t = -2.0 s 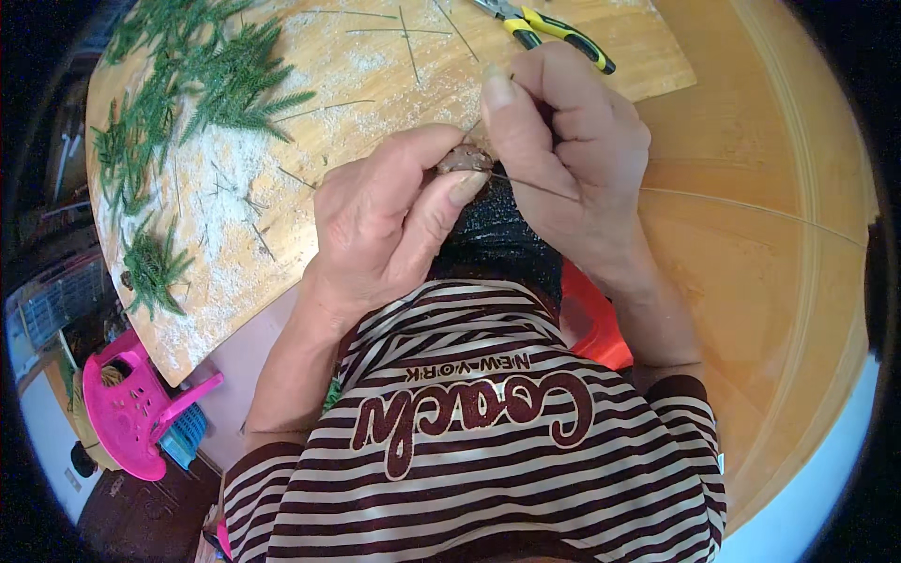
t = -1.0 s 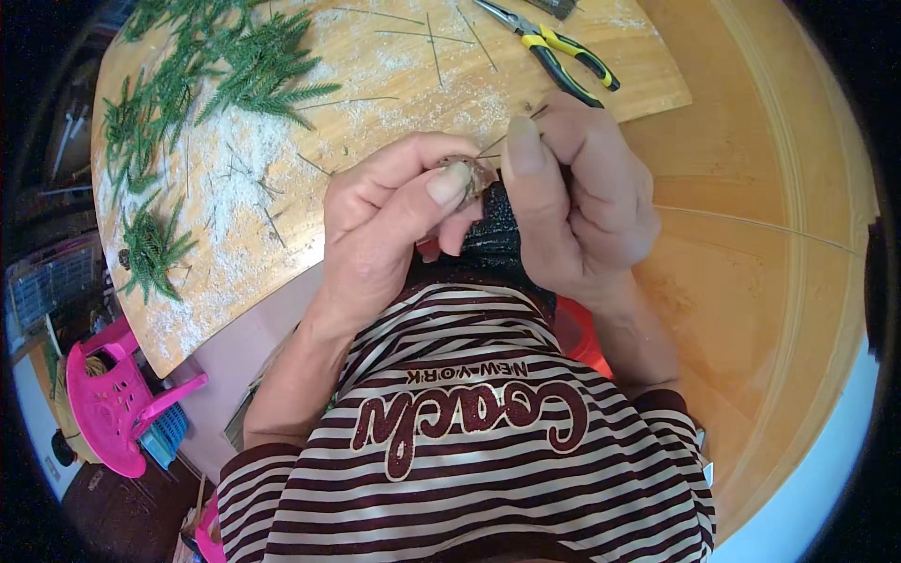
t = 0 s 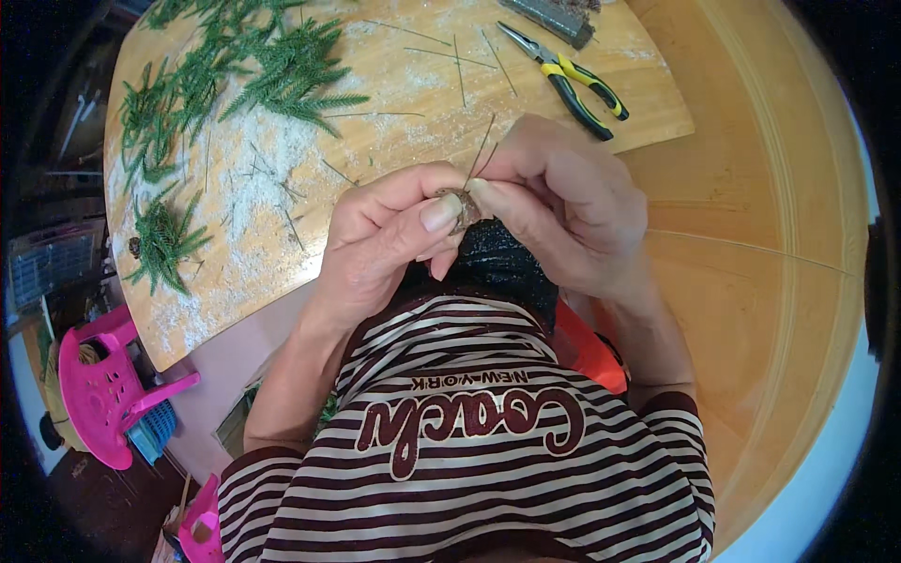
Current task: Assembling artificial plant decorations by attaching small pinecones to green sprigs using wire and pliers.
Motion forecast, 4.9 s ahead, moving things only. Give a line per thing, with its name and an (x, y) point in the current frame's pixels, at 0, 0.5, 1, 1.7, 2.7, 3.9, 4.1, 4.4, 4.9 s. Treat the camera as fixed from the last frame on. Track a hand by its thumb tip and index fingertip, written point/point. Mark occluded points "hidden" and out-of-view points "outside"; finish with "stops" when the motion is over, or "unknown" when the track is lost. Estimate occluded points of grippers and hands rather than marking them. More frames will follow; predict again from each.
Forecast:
small brown pinecone: (462, 205) (469, 196) (473, 226) (472, 248) (483, 233) (370, 121) (392, 129) (403, 139) (419, 154)
thin wire piece: (472, 175) (492, 156) (489, 191) (484, 239) hidden (373, 97) (389, 93) (403, 103) (391, 113)
left hand: (444, 201)/(484, 195) (463, 195)/(489, 181) (453, 214)/(488, 213) (459, 249)/(488, 248) (485, 244)/(503, 237) (387, 136)/(375, 104) (397, 143)/(383, 105) (412, 160)/(400, 117) (388, 132)/(392, 125)
right hand: (483, 188)/(488, 179) (489, 183)/(501, 190) (483, 222)/(480, 211) (506, 250)/(509, 237) (511, 241)/(525, 234) (479, 141)/(481, 129) (417, 134)/(403, 107) (420, 137)/(404, 109) (411, 176)/(395, 146)

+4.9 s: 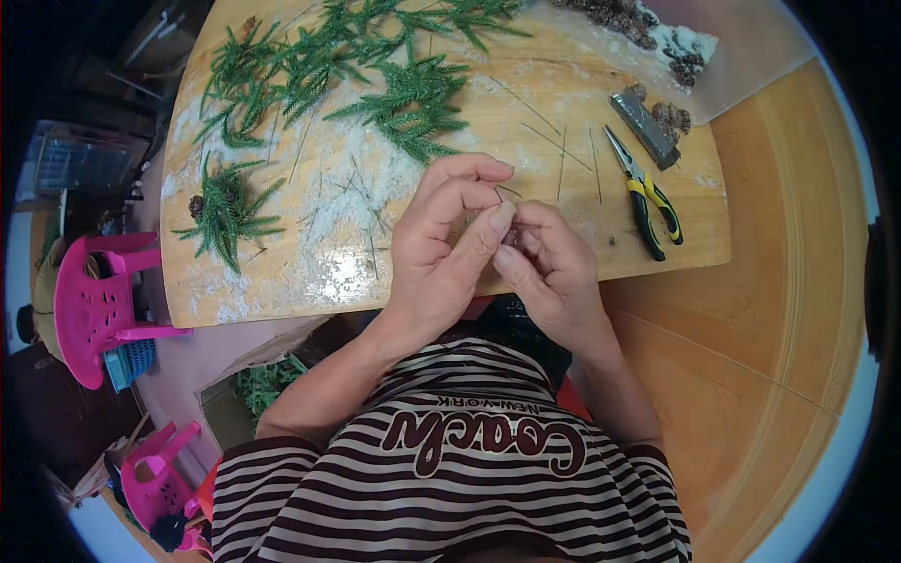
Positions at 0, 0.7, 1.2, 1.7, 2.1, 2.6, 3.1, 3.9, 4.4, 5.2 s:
small brown pinecone: (512, 235) (531, 224) (538, 172) (566, 204) (568, 212) (548, 261) (544, 267) (568, 278) (560, 270) (568, 278)
green artificial pine sprig: (418, 103) (425, 101) (456, 102) (509, 164) (519, 182) (513, 192) (521, 203) (542, 222) (559, 235) (552, 251)
thin wire piece: (505, 194) (533, 203) (561, 149) (593, 177) (591, 187) hidden hidden (566, 259) (556, 248) (539, 229)
left hand: (505, 219)/(508, 211) (419, 67)/(406, 64) (381, 69)/(428, 58) (470, 150)/(492, 118) (484, 178)/(490, 155) (483, 194)/(495, 175) (495, 206)/(512, 192) (511, 246)/(521, 225) (535, 276)/(542, 258) (556, 280)/(547, 252)
right hand: (499, 251)/(494, 220) (524, 238)/(530, 218) (549, 176)/(529, 142) (586, 212)/(558, 170) (575, 232)/(557, 187) (543, 271)/(548, 237) (536, 279)/(534, 249) (555, 290)/(566, 265) (550, 286)/(568, 246) (552, 292)/(577, 239)

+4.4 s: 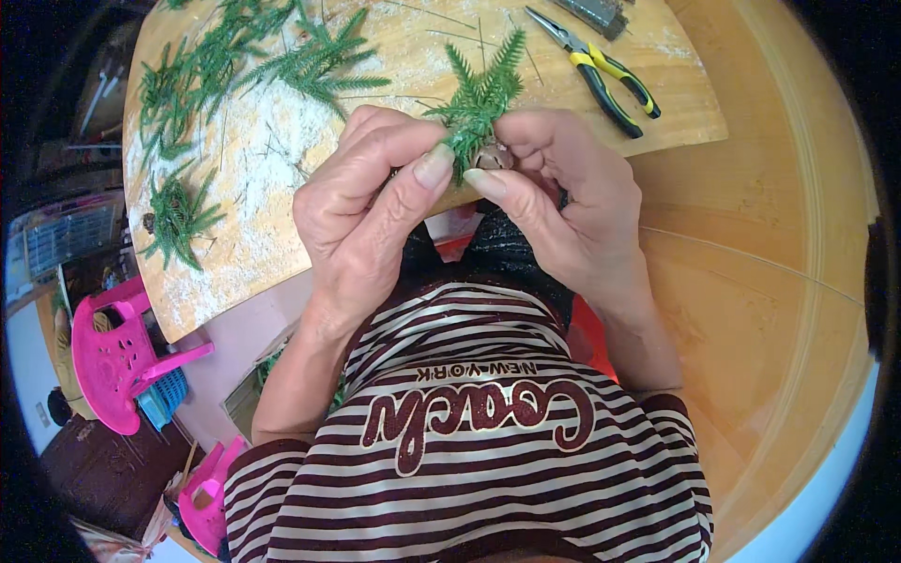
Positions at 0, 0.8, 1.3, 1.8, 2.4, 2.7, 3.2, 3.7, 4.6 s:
small brown pinecone: (490, 158) (499, 164) (505, 166) (495, 169) (479, 212) (478, 221) (474, 218) (458, 242) hidden
green artificial pine sprig: (472, 115) (470, 138) (471, 144) (474, 142) (453, 181) (450, 190) (450, 186) (446, 195) (440, 215)
thin wire piece: (473, 131) (441, 115) (456, 116) (449, 133) (468, 160) (468, 172) (472, 169) (467, 174) hidden
left hand: (443, 166)/(452, 145) (474, 165)/(457, 137) (473, 168)/(458, 135) (476, 166)/(463, 149) (472, 192)/(469, 174) (472, 203)/(470, 185) (475, 202)/(472, 184) (470, 215)/(474, 199) (453, 244)/(460, 221)
right hand: (486, 181)/(489, 126) (491, 189)/(503, 118) (489, 194)/(502, 133) (478, 191)/(494, 133) (509, 147)/(499, 122) (486, 167)/(484, 156) (482, 163)/(490, 164) (483, 193)/(492, 181) (469, 234)/(472, 197)

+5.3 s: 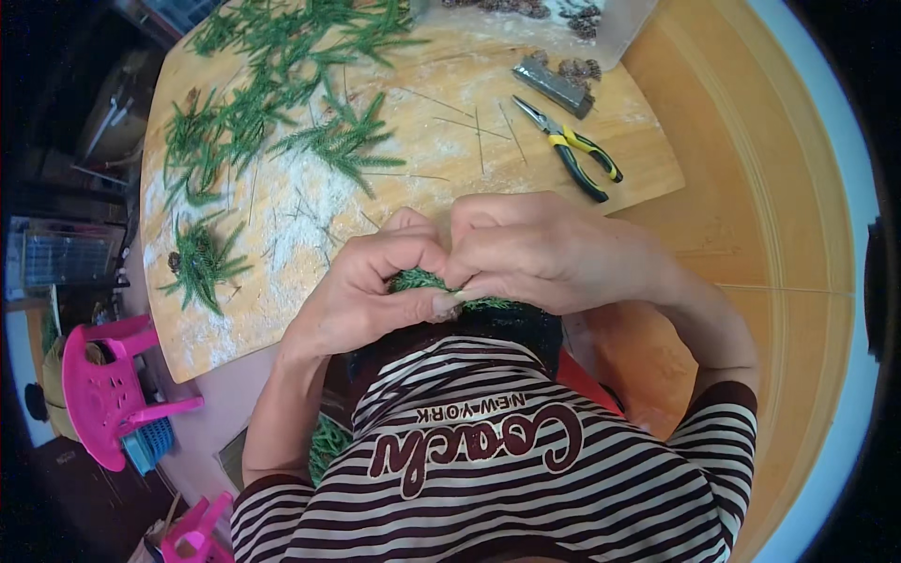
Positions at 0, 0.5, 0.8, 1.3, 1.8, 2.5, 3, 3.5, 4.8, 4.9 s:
small brown pinecone: (446, 312) (428, 302) (427, 301) (426, 292) (426, 282) (429, 284) (431, 285) hidden (427, 258) (435, 257)
green artificial pine sprig: (439, 284) (438, 276) (441, 272) (435, 231) (448, 256) (436, 262) (446, 261) (442, 273) (428, 237) (432, 235)
thin wire piece: hidden hidden hidden hidden hidden hidden (455, 248) hidden (429, 212) (438, 210)
left hand: (451, 311)/(454, 290) (436, 285)/(443, 270) (443, 282)/(450, 271) (457, 246)/(455, 229) (433, 259)/(439, 237) (447, 286)/(451, 271) (438, 272)/(442, 257) (453, 290)/(463, 273) (427, 237)/(436, 218) (426, 232)/(434, 217)
right hand: (471, 300)/(461, 286) (461, 282)/(458, 266) (464, 276)/(466, 258) (477, 233)/(489, 218) (494, 238)/(484, 231) (496, 272)/(498, 265) (484, 241)/(468, 217) (509, 290)/(495, 278) (478, 245)/(460, 223) (490, 238)/(471, 211)

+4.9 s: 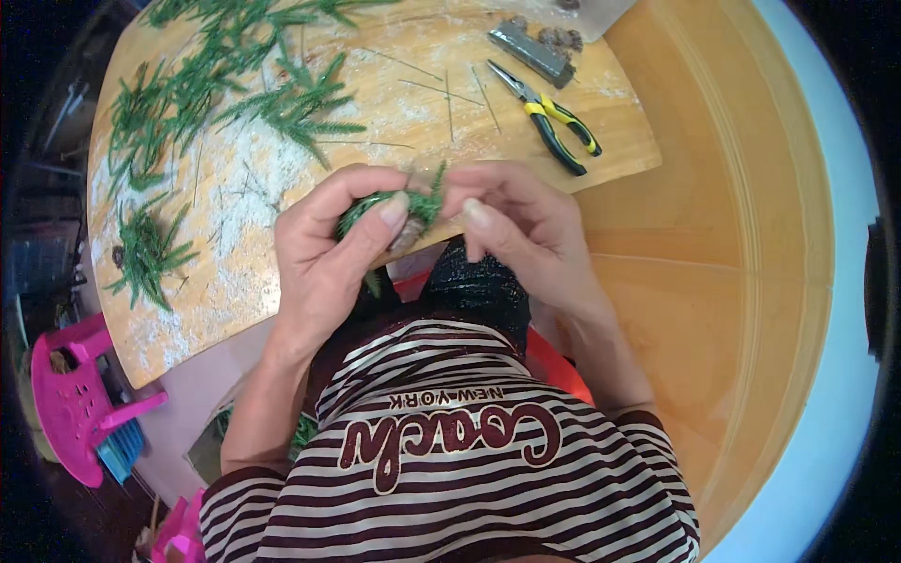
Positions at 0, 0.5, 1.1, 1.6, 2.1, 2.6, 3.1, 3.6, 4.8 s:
small brown pinecone: (405, 234) (399, 245) (389, 241) (378, 237) (382, 246) (385, 254) (390, 253) (394, 255) (399, 239)
green artificial pine sprig: (403, 208) (413, 216) (407, 215) (394, 213) (400, 222) (403, 229) (410, 230) (414, 230) (421, 222)
yellow and black pliers: (542, 108) (542, 108) (544, 108) (558, 117) (507, 226) (514, 226) (510, 218) (512, 218) (507, 205)
thin wire piece: (410, 180) (415, 172) (401, 167) (388, 164) (397, 172) (404, 184) (408, 191) (409, 190) hidden
left hand: (395, 206)/(404, 188) (404, 199)/(413, 184) (382, 193)/(392, 178) (371, 193)/(385, 175) (369, 201)/(388, 187) (378, 211)/(397, 198) (391, 206)/(406, 192) (395, 203)/(405, 194) (400, 181)/(409, 175)
right hand: (468, 212)/(445, 181) (571, 161)/(564, 157) (573, 151)/(577, 122) (562, 183)/(562, 148) (533, 292)/(516, 247) (539, 291)/(524, 247) (531, 272)/(520, 242) (536, 267)/(525, 241) (546, 243)/(541, 227)

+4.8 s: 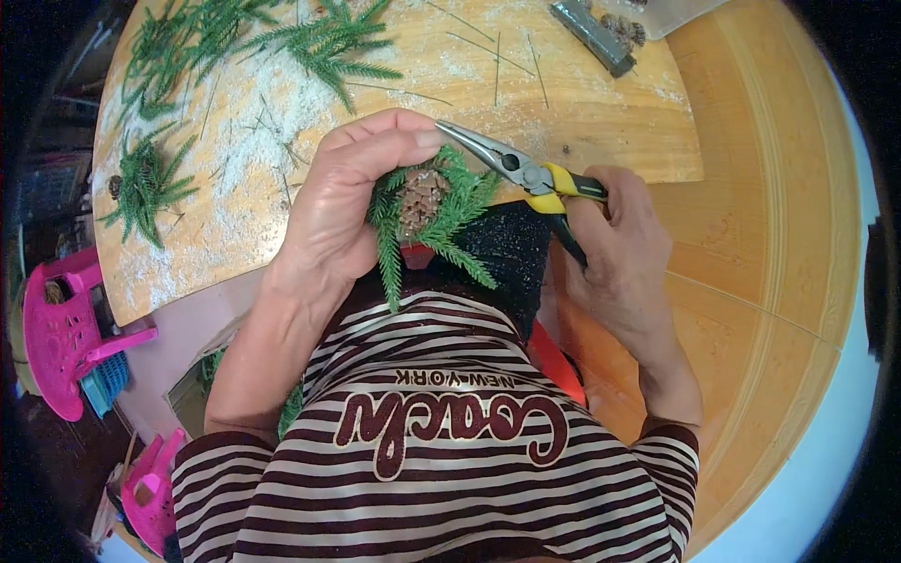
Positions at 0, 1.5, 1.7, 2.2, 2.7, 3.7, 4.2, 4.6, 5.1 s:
small brown pinecone: (421, 201) (430, 211) (436, 220) (432, 222) (441, 225) (461, 223) (414, 184) (394, 171) (310, 135)
green artificial pine sprig: (449, 186) (459, 191) (462, 186) (458, 187) (458, 187) (470, 179) (422, 146) (400, 132) (299, 103)
yellow and black pliers: (546, 186) (543, 194) (591, 200) (585, 232) (578, 227) (576, 220) (594, 148) (579, 78) (588, 85)
thin wire piece: hidden hidden hidden hidden hidden hidden hidden (387, 111) (282, 74)
left hand: (433, 136)/(444, 131) (439, 149)/(452, 140) (442, 162)/(456, 150) (423, 181)/(438, 161) (435, 187)/(451, 169) (454, 178)/(473, 162) (395, 148)/(405, 139) (365, 136)/(378, 124) (267, 107)/(272, 80)
right hand: (578, 236)/(576, 217) (565, 257)/(566, 221) (579, 261)/(589, 232) (594, 310)/(580, 266) (590, 294)/(578, 260) (592, 278)/(593, 263) (592, 212)/(601, 191) (574, 116)/(597, 99) (424, 289)/(427, 270)

